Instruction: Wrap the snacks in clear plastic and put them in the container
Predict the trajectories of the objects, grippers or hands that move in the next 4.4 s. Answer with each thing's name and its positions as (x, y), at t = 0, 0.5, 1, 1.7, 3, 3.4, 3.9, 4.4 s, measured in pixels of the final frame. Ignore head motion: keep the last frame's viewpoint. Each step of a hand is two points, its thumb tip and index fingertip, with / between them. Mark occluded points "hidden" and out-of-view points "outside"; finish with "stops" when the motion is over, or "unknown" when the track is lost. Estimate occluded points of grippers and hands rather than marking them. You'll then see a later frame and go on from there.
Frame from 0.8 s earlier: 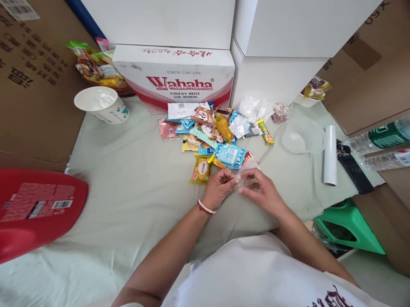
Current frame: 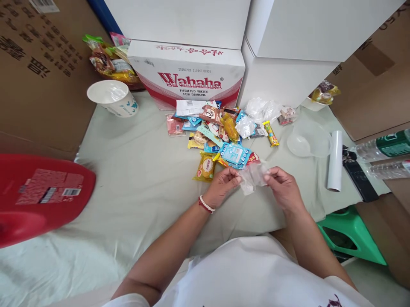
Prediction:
clear plastic bag: (253, 177) (256, 176) (256, 175) (256, 185) (246, 194) (251, 191) (254, 185) (251, 187)
left hand: (244, 178)/(238, 180) (248, 185)/(236, 184) (247, 179)/(241, 184) (247, 185)/(239, 188) (236, 170)/(233, 174) (232, 166)/(231, 173) (239, 178)/(232, 171) (245, 180)/(237, 172)
right hand: (264, 177)/(266, 177) (278, 173)/(279, 174) (245, 183)/(246, 187) (267, 182)/(262, 184) (255, 185)/(258, 186) (271, 183)/(273, 189) (271, 178)/(274, 183) (262, 183)/(262, 182)

